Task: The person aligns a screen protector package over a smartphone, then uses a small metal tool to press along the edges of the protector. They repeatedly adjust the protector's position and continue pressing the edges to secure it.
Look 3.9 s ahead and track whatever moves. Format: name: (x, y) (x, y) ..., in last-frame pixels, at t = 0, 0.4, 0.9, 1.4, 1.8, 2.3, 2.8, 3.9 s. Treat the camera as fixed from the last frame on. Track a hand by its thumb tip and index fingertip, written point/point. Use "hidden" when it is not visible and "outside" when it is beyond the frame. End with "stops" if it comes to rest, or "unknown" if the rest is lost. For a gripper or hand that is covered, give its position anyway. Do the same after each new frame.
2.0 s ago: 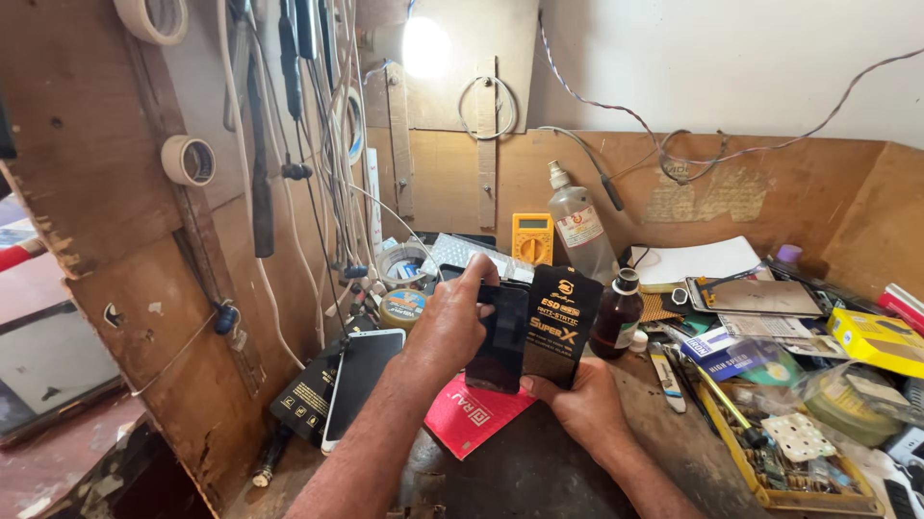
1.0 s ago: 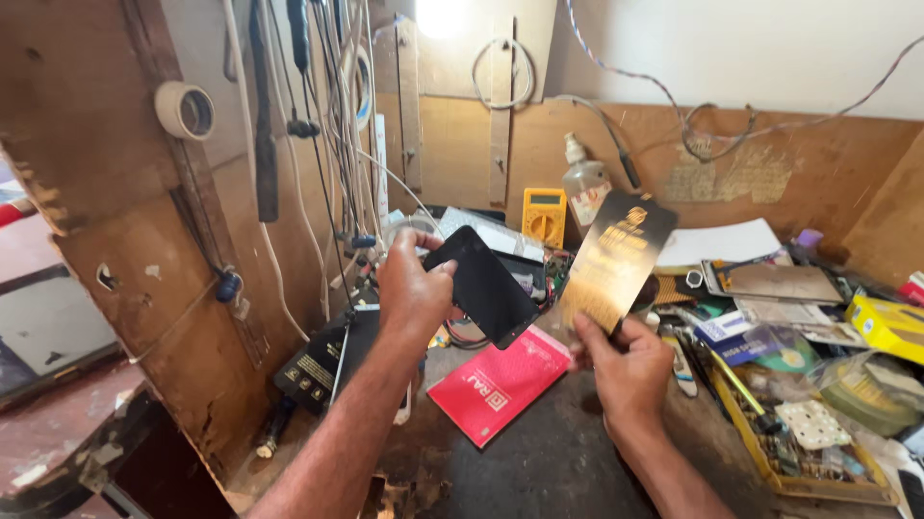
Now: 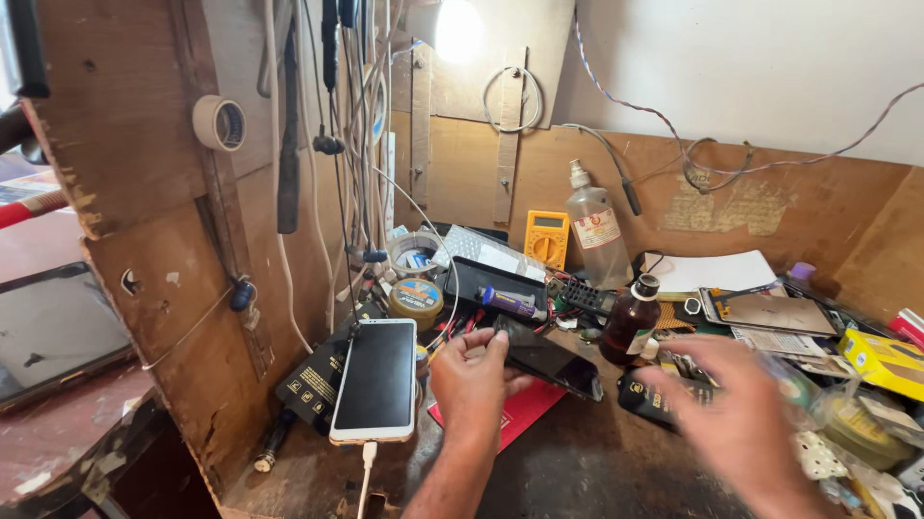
black smartphone with loose screen: (549, 362) (531, 362) (519, 347) (515, 353) (517, 354) (513, 354) (524, 358) (517, 337)
left hand: (500, 335)/(496, 335) (492, 351)/(493, 350) (493, 345)/(473, 337) (507, 345)/(499, 323) (504, 347)/(496, 325) (504, 352)/(496, 332) (505, 352)/(491, 329) (542, 361)/(483, 315)
right hand: (647, 379)/(664, 347) (528, 388)/(531, 343) (531, 356)/(526, 324) (526, 358)/(518, 326) (523, 356)/(516, 324) (524, 354)/(520, 323) (549, 337)/(542, 311) (536, 337)/(535, 301)

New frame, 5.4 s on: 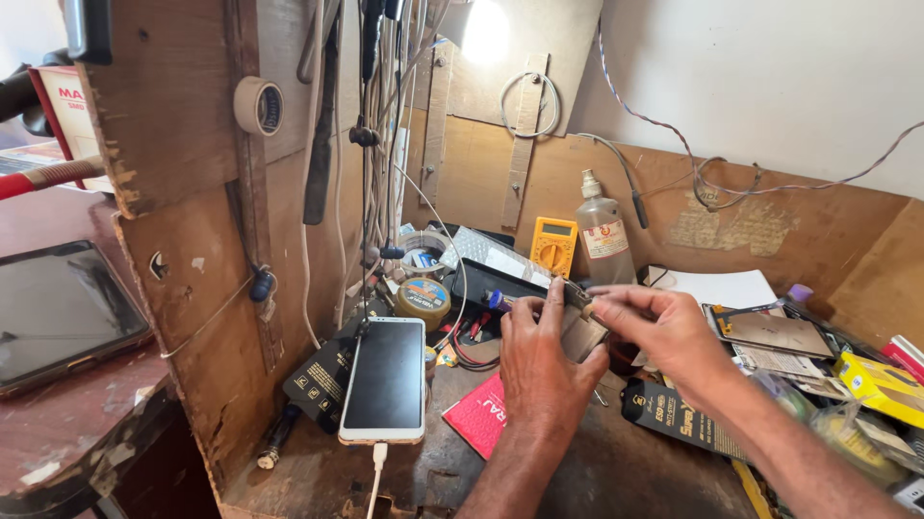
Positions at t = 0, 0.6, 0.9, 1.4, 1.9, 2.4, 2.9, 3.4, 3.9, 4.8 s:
black smartphone with loose screen: (575, 323) (577, 331) (577, 333) (579, 337) (579, 340) (577, 340) (572, 340) (572, 338) (551, 325) (549, 327)
left hand: (604, 351)/(553, 278) (595, 355)/(547, 286) (590, 359)/(543, 289) (591, 362)/(547, 288) (582, 365)/(551, 289) (582, 368)/(547, 296) (575, 359)/(544, 292) (569, 351)/(549, 290) (579, 344)/(532, 279) (569, 361)/(531, 282)
right hand: (602, 308)/(590, 297) (593, 336)/(601, 323) (593, 344)/(598, 329) (594, 340)/(598, 335) (587, 342)/(589, 335) (590, 341)/(600, 343) (583, 345)/(588, 338) (581, 344)/(586, 338) (597, 334)/(596, 311) (578, 344)/(570, 319)

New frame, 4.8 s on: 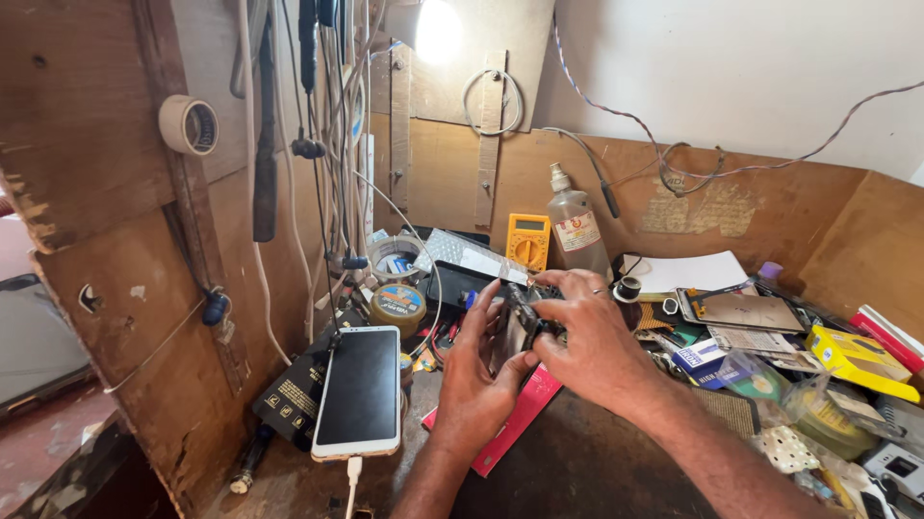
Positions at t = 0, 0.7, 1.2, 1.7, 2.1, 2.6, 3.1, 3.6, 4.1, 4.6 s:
black smartphone with loose screen: (517, 326) (496, 330) (493, 331) (492, 331) (498, 336) (500, 333) (497, 335) (510, 335) (520, 338) (520, 335)
left hand: (538, 359)/(496, 282) (513, 366)/(477, 288) (513, 364)/(472, 286) (512, 363)/(470, 288) (521, 364)/(477, 289) (521, 364)/(479, 289) (516, 366)/(476, 292) (518, 366)/(486, 287) (526, 373)/(497, 291) (526, 367)/(492, 288)
right hand: (547, 341)/(538, 316) (513, 345)/(508, 325) (521, 338)/(524, 328) (523, 316)/(525, 304) (537, 324)/(500, 293) (537, 326)/(511, 296) (522, 333)/(522, 315) (526, 328)/(533, 326) (532, 331)/(541, 328) (532, 314)/(542, 317)

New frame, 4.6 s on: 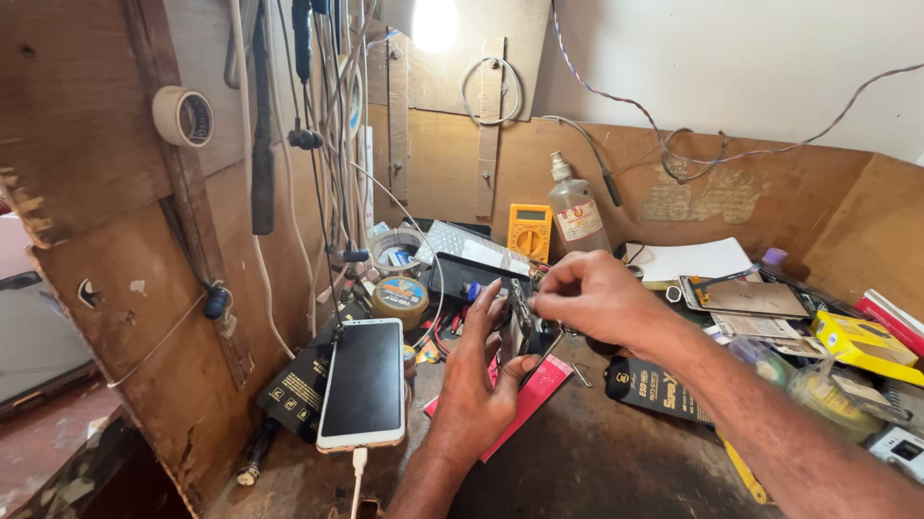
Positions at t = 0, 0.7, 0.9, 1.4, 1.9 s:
black smartphone with loose screen: (523, 326) (498, 319) (502, 321) (541, 323) (541, 331)
left hand: (530, 358)/(494, 280) (536, 348)/(477, 284) (545, 342)/(480, 294) (552, 352)/(485, 296) (556, 367)/(498, 310)
right hand: (535, 305)/(544, 308) (577, 322)/(566, 338) (565, 347)/(540, 354) (569, 340)/(567, 333) (558, 356)/(556, 333)

